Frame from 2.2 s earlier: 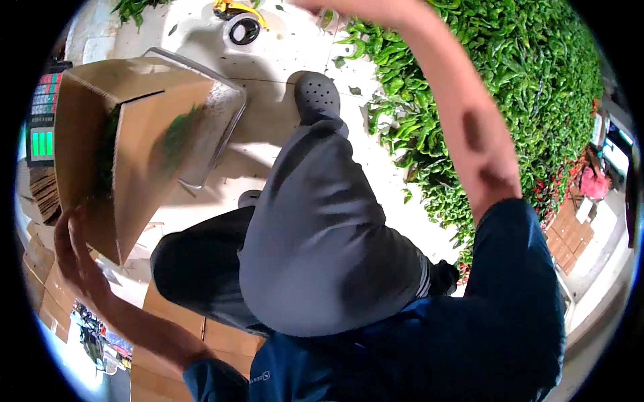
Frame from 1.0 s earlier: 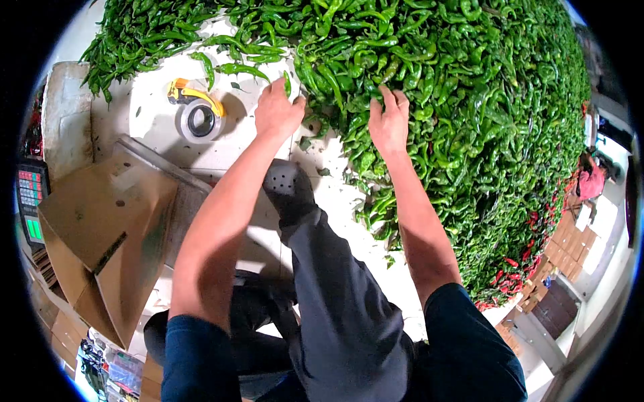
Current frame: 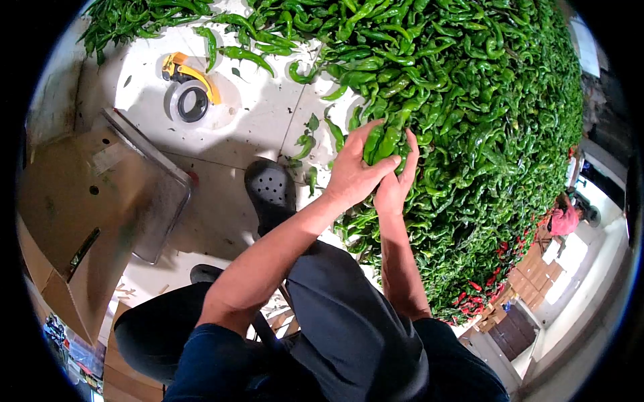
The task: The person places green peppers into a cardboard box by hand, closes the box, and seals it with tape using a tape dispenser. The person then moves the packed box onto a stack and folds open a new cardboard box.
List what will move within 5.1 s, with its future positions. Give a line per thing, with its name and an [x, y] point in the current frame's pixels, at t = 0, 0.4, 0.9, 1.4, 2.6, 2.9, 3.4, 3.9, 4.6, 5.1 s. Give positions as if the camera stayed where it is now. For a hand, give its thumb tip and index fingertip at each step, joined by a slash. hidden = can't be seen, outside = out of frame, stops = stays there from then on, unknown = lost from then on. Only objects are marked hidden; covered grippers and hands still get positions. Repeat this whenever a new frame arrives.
bunch of green peppers: [387, 139] [196, 136] [48, 303] [52, 299] hidden hidden hidden hidden hidden hidden
left hand: [390, 160]/[375, 123] [269, 331]/[125, 37] unknown
right hand: [383, 154]/[406, 130] [188, 284]/outside unknown

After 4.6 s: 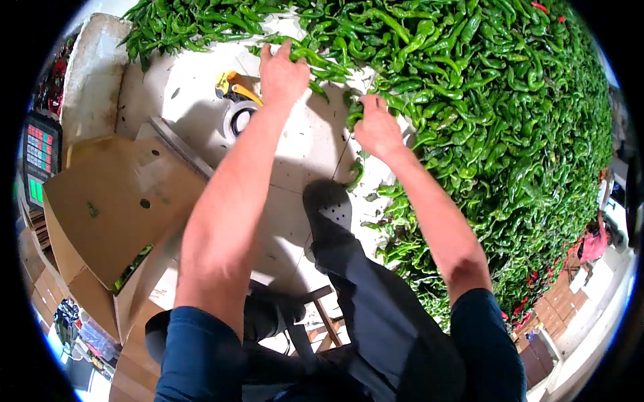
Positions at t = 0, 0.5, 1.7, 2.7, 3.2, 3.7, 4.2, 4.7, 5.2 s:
bunch of green peppers: hidden [347, 48] [443, 122] [116, 260] [116, 260] [116, 260] [116, 260] [116, 260] hidden
left hand: [300, 59]/[288, 41] [339, 24]/[329, 14] [423, 185]/[424, 128] [73, 324]/[65, 312] [73, 349]/[60, 336] [70, 350]/[58, 335] [72, 343]/[59, 330] [162, 346]/[152, 331] [287, 77]/[269, 60]
right hand: [365, 124]/[366, 103] [352, 56]/[380, 49] [424, 180]/[459, 139] [65, 297]/[44, 279] unknown

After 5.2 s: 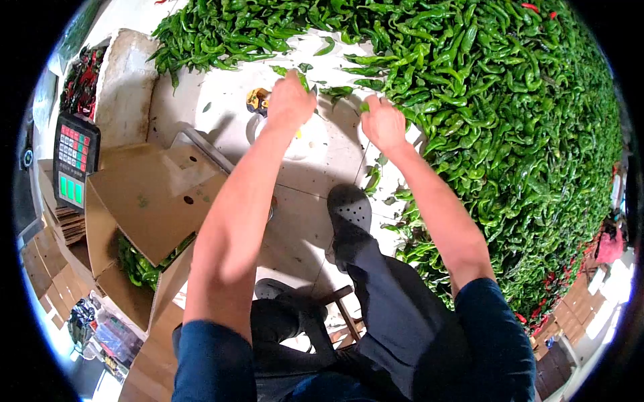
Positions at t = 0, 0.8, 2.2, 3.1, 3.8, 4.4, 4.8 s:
bunch of green peppers: hidden [286, 85] [326, 53] [432, 64] [457, 88] [515, 90] [88, 254]
left hand: [311, 93]/[294, 79] [299, 77]/[294, 82] [338, 59]/[333, 51] [429, 76]/[422, 64] [454, 104]/[453, 76] [491, 215]/[523, 138] [116, 368]/[86, 354]
right hand: [369, 115]/[371, 106] [367, 147]/[370, 134] [371, 97]/[365, 87] [437, 77]/[456, 52] [452, 110]/[463, 69] [484, 170]/[555, 76] unknown

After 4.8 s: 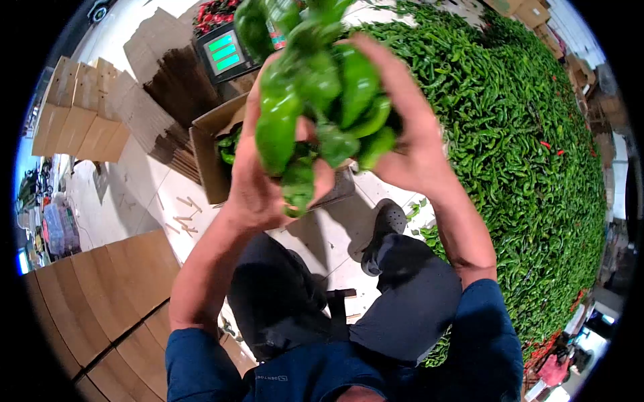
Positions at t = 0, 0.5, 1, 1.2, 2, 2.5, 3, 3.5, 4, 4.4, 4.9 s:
bunch of green peppers: [317, 95] [270, 139] [268, 146] [268, 146] [268, 146] [268, 146] [268, 146] [268, 146] [268, 146] [268, 146] hidden
bunch of green peppers: hidden hidden hidden hidden hidden [479, 197] [504, 185] [343, 95] [300, 132] stops
left hand: [328, 156]/[324, 117] [250, 167]/[235, 148] [188, 167]/[182, 151] [202, 167]/[199, 149] [348, 219]/[355, 197] [340, 220]/[350, 200] [347, 231]/[357, 210] [339, 247]/[344, 223] [321, 250]/[332, 225] [333, 262]/[348, 235] [339, 262]/[350, 235]
right hand: [354, 142]/[345, 43] [292, 116]/[284, 93] [425, 120]/[426, 113] [427, 187]/[440, 169] [455, 201]/[467, 182] [470, 204]/[476, 190] [516, 187]/[516, 173] [358, 90]/[326, 66] [415, 161]/[419, 156] [420, 209]/[425, 217] [411, 214]/[418, 219]

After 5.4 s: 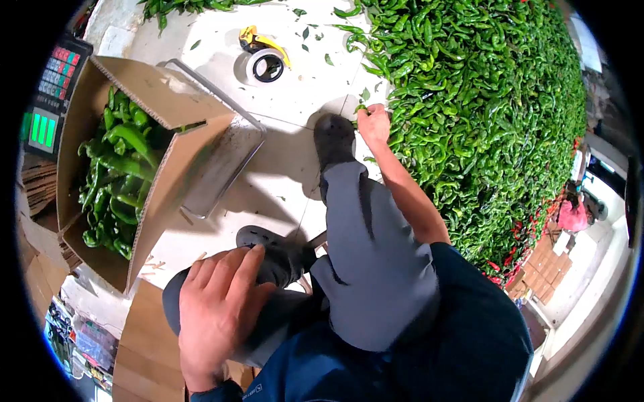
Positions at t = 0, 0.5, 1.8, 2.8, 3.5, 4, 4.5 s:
bunch of green peppers: hidden [393, 58] [378, 12] [130, 83] [89, 132] [91, 85] [111, 121]
left hand: [263, 290]/[258, 250] [273, 283]/[266, 239] [278, 267]/[274, 223] [132, 350]/[149, 283] [127, 286]/[148, 248] [243, 292]/[248, 285] [260, 274]/[242, 232]
right hand: [361, 112]/[370, 108] [384, 72]/[389, 52] [379, 2]/outside [54, 233]/[43, 141] [39, 248]/[29, 204] unknown

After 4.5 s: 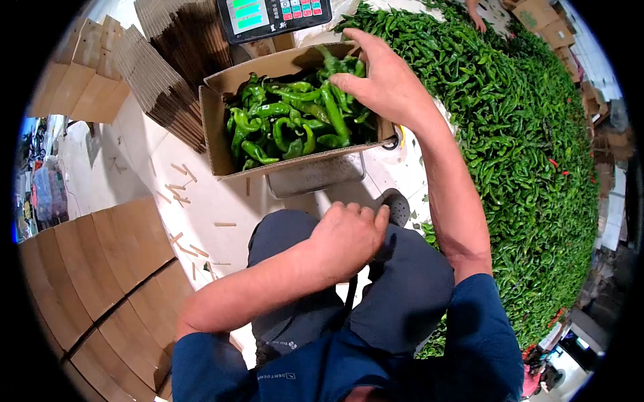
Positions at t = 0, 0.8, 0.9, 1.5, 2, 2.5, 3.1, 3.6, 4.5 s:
open cardboard box: [294, 111] [294, 111] [294, 111] [294, 111] [294, 111] [294, 111] [295, 105] [295, 116] [298, 126]
left hand: [360, 243]/[376, 209] [374, 255]/[394, 225] [381, 243]/[403, 217] [345, 125]/[361, 91] [340, 115]/[346, 80] [225, 137]/[233, 105] [191, 132]/[196, 136] [195, 145]/[197, 135] [200, 112]/[178, 90]
right hand: [339, 69]/[350, 32] [397, 219]/[401, 213] [396, 218]/[400, 213] [396, 207]/[397, 203] [438, 197]/[443, 202] [484, 179]/[491, 173] [391, 90]/[382, 47] [389, 99]/[378, 53] [357, 85]/[361, 61]

